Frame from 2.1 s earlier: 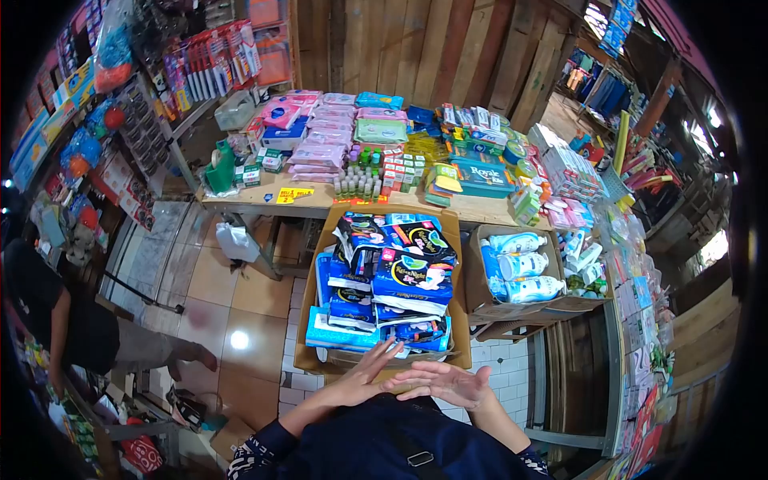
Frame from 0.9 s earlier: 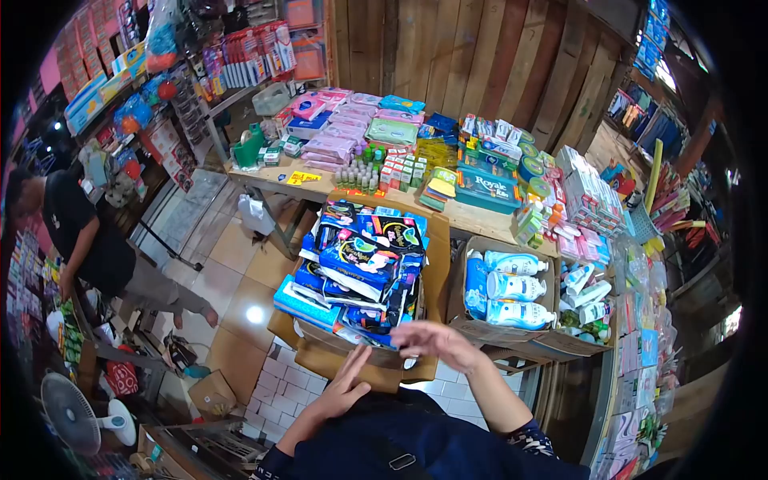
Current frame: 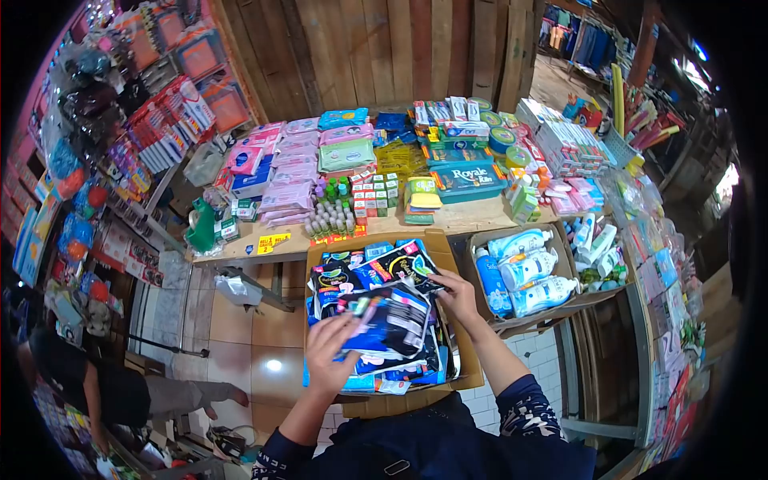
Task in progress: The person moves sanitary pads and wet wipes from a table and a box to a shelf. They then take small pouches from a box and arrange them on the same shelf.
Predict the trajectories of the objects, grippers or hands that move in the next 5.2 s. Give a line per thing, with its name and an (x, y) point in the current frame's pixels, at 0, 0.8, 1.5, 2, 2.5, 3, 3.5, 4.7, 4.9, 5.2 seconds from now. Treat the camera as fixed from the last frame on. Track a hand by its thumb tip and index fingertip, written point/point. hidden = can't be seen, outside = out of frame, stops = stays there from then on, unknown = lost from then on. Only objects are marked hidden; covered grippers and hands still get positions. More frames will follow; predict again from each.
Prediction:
large black Relax Night pad pack: (404, 270) (525, 310) (524, 319) (507, 320) (492, 325) (377, 351) (267, 361) (329, 377) (329, 371) (437, 399)
purple Softex pad pack: hidden (401, 298) (401, 298) (401, 298) (401, 298) (401, 298) (401, 298) (444, 275) (486, 296) (552, 384)
small blue-black Relax Night pad pack: (386, 322) (392, 249) (374, 233) (368, 240) stops
left hand: (355, 347)/(354, 321) (391, 268)/(395, 244) (376, 248)/(374, 225) (377, 263)/(369, 229) (381, 264)/(372, 240) (339, 357)/(339, 338) (231, 384)/(248, 356) (288, 383)/(295, 370) (283, 377)/(302, 362) (391, 393)/(412, 375)
right hand: (438, 294)/(431, 275) (531, 353)/(543, 337) (535, 360)/(548, 341) (525, 357)/(534, 340) (515, 362)/(524, 343) (437, 387)/(439, 359) (441, 303)/(440, 301) (480, 283)/(483, 286) (525, 311)/(526, 314) (573, 402)/(574, 406)

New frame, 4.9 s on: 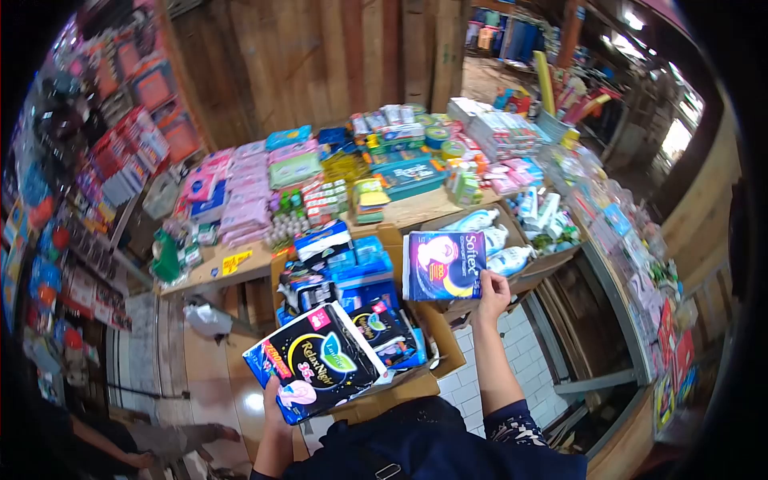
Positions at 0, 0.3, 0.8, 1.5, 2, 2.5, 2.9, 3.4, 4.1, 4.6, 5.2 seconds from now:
large black Relax Night pad pack: (314, 361) (416, 362) (586, 421) (640, 373) (655, 355) (670, 344) (674, 355) (655, 430) (643, 439) stops
purple Softex pad pack: (444, 265) (526, 332) (601, 446) (630, 436) (644, 424) (637, 415) (657, 405) (666, 397) (649, 410) stops
left hand: (272, 374)/(287, 359) (379, 363)/(394, 347) (588, 408)/(586, 405) (649, 349)/(641, 356) (664, 333)/(657, 341) (678, 323)/(672, 331) (683, 335)/(678, 338) (670, 389)/(682, 383) (646, 405)/(651, 410) (644, 404)/(649, 411) (657, 394)/(663, 399)
right hand: (483, 272)/(485, 275) (556, 346)/(558, 349) (607, 464)/(607, 466) (632, 456)/(630, 458) (653, 435)/(653, 437) (648, 422)/(650, 426) (669, 401)/(670, 409) (665, 429)/(660, 439) (649, 442)/(646, 448) (656, 420)/(658, 432) (662, 423)/(665, 434)

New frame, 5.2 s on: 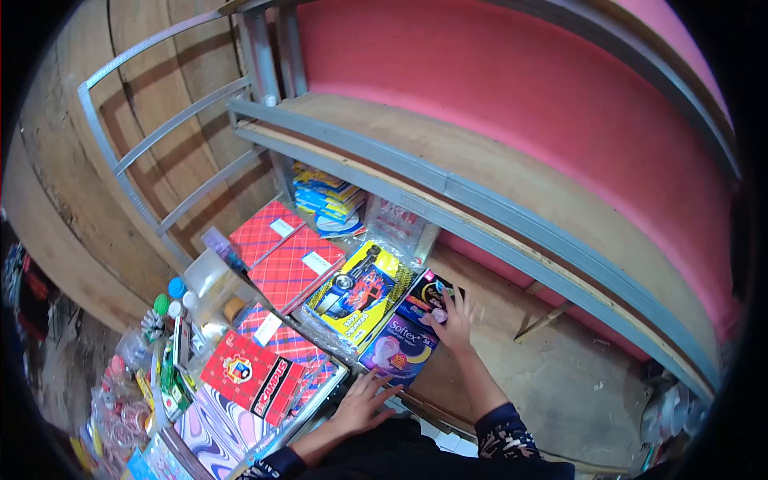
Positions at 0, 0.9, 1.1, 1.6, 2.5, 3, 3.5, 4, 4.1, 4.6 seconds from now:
left hand: (393, 412)/(400, 386) outside outside outside unknown
right hand: (425, 317)/(445, 289) outside outside outside unknown

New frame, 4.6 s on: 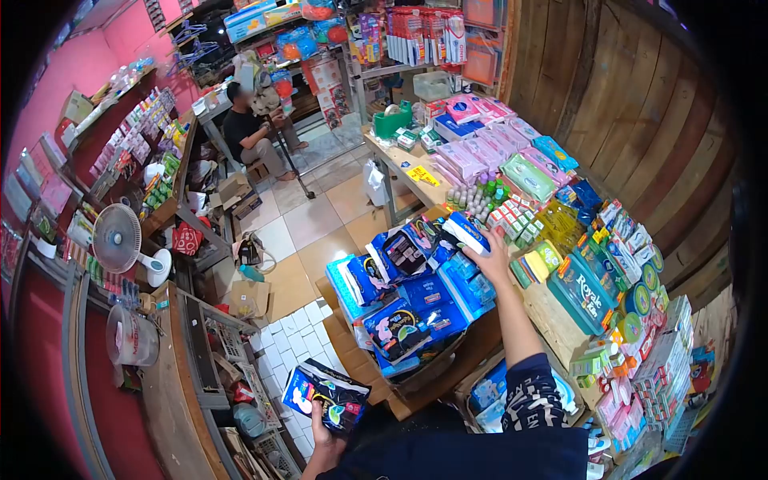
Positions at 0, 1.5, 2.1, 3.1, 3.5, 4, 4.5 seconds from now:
small blue-black Relax Night pad pack: (469, 235) outside outside hidden hidden hidden hidden
small blue-black Relax Night pad pack: (325, 396) (284, 442) outside outside outside outside outside
left hand: (312, 399)/(327, 390) outside/(278, 474) outside unknown
right hand: (468, 249)/(483, 230) outside unknown

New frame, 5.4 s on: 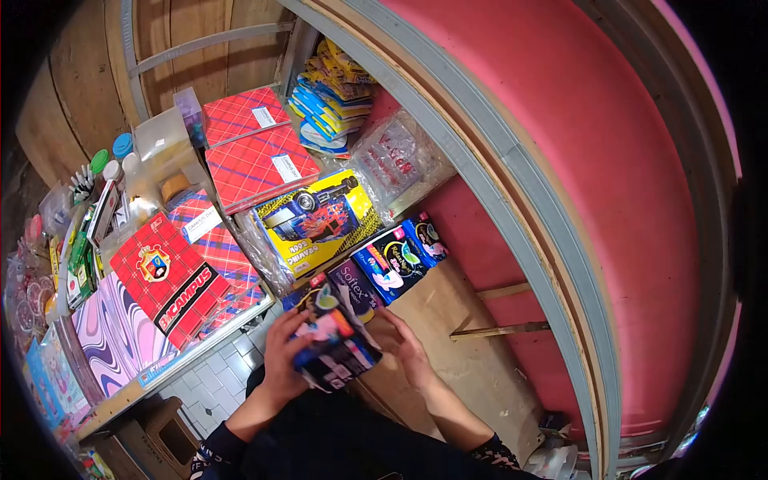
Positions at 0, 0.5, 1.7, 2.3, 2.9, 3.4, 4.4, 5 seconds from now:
small blue-black Relax Night pad pack: (332, 335) (384, 332) (460, 219) (445, 224) (443, 223) (442, 224) (442, 224) hidden
left hand: (331, 361)/(312, 335) (348, 370)/(340, 331) (351, 362)/(362, 324) (351, 361)/(364, 323) (351, 357)/(362, 322) (351, 362)/(363, 324) outside outside
right hand: (404, 350)/(384, 309) (410, 368)/(414, 322) (451, 238)/(473, 212) (437, 239)/(453, 212) (415, 222)/(436, 206) (421, 241)/(444, 226) outside outside

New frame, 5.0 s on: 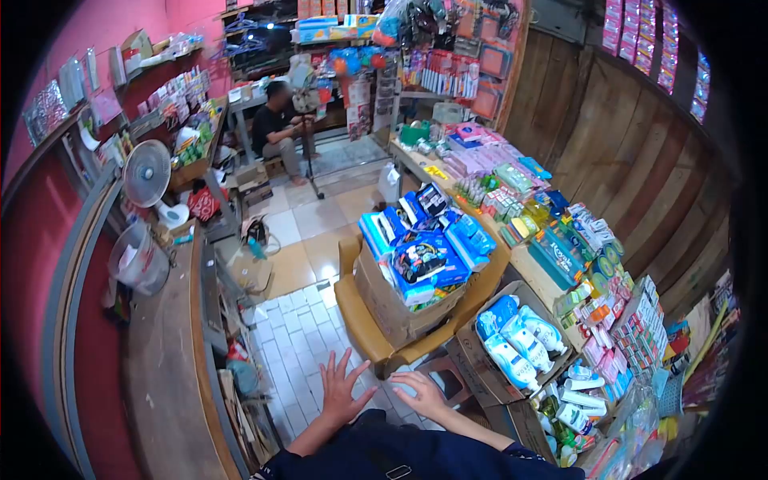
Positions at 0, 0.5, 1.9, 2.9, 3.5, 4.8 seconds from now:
small blue-black Relax Night pad pack: (420, 259) (420, 259) (425, 238) (367, 300) (368, 295) (280, 463)
small blue-black Relax Night pad pack: (403, 216) (403, 216) (403, 216) (412, 223) (416, 226) outside
left hand: (376, 389)/(368, 363) (352, 357)/(348, 337) (406, 232)/(401, 237) (388, 259)/(372, 260) (390, 257)/(377, 256) outside
right hand: (395, 391)/(393, 381) (397, 341)/(398, 335) (455, 226)/(457, 215) (425, 212)/(430, 198) (440, 214)/(441, 205) outside

